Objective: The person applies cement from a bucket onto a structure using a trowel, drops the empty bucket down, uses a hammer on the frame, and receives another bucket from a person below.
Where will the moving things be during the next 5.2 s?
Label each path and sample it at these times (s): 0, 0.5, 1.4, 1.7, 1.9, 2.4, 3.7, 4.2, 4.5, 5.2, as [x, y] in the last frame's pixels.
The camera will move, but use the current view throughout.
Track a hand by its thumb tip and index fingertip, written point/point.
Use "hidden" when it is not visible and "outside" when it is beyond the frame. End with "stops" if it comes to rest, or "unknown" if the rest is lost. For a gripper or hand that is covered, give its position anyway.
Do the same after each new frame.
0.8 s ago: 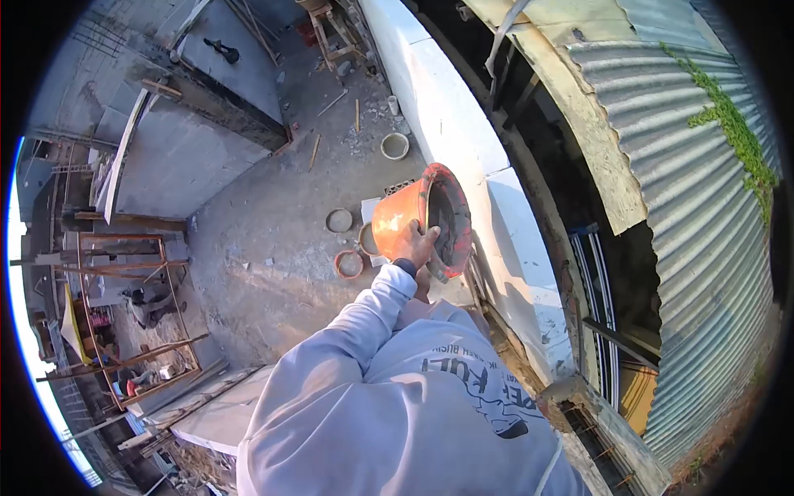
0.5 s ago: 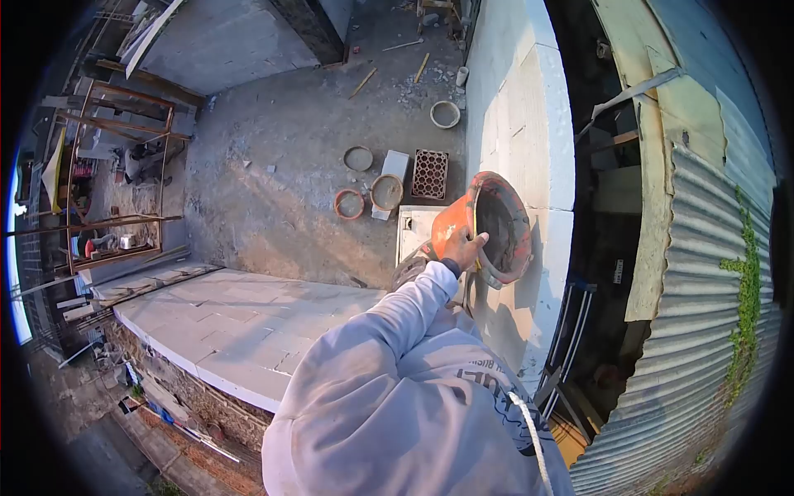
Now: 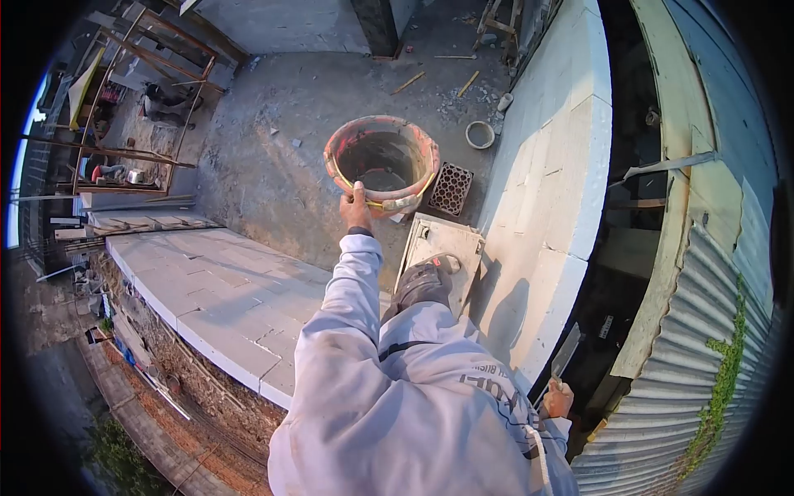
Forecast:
orange bucket with red rim: [382, 165] [328, 173] hidden hidden hidden hidden hidden hidden hidden hidden
square-bladed trowel: [563, 360] [546, 367] [471, 424] [443, 431] [469, 438] [467, 448] [535, 390] [535, 376] [531, 374] [523, 345]
claw hammer: hidden hidden hidden [352, 428] [352, 428] [352, 428] [343, 432] outside outside outside
left hand: [357, 184]/[356, 185] [393, 232]/[381, 236] [480, 244]/[470, 244] [534, 248]/[522, 244] [544, 302]/[534, 293] [516, 319]/[506, 308] [525, 391]/[525, 381] [521, 379]/[518, 368] [521, 380]/[516, 370] [515, 357]/[509, 352]
right hand: [552, 379]/[552, 387] [536, 386]/[537, 393] [447, 425]/[443, 426] [426, 429]/[418, 430] [450, 437]/[441, 438] [457, 440]/[447, 439] [354, 433]/[348, 436] outside outside outside

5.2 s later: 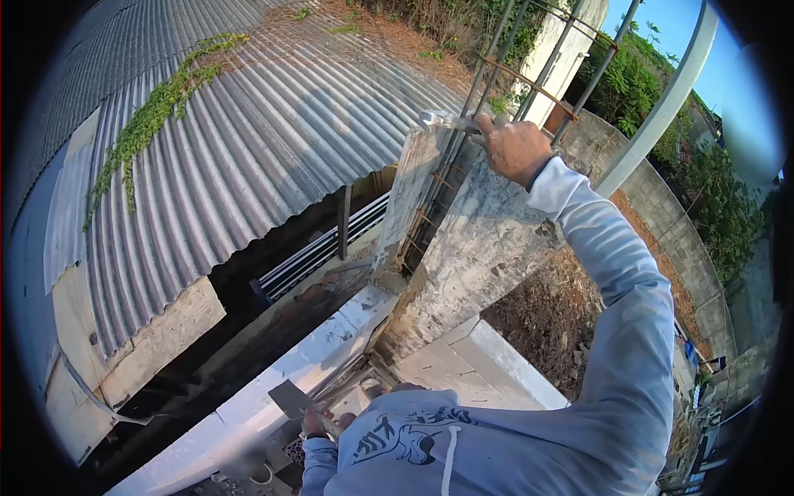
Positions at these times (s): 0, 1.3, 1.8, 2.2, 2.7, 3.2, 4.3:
square-bladed trowel: [299, 405] [290, 406] [310, 392] [323, 393] [340, 400] [354, 383] [321, 298]
claw hammer: [469, 125] [425, 348] [498, 344] [481, 336] stops
cement-coated orange bucket: hidden hidden [311, 472] [311, 472] [310, 476] [310, 468] [313, 375]
left hand: [311, 400]/[315, 403] [304, 410]/[314, 412] [330, 397]/[336, 400] [343, 397]/[343, 397] [322, 473]/[325, 480] [319, 479]/[323, 484] [286, 379]/[291, 378]
right hand: [490, 136]/[489, 122] [436, 356]/[446, 356] [500, 352]/[506, 343] [359, 416]/[344, 402] [371, 409]/[367, 401] [389, 392]/[384, 383] [349, 349]/[342, 336]

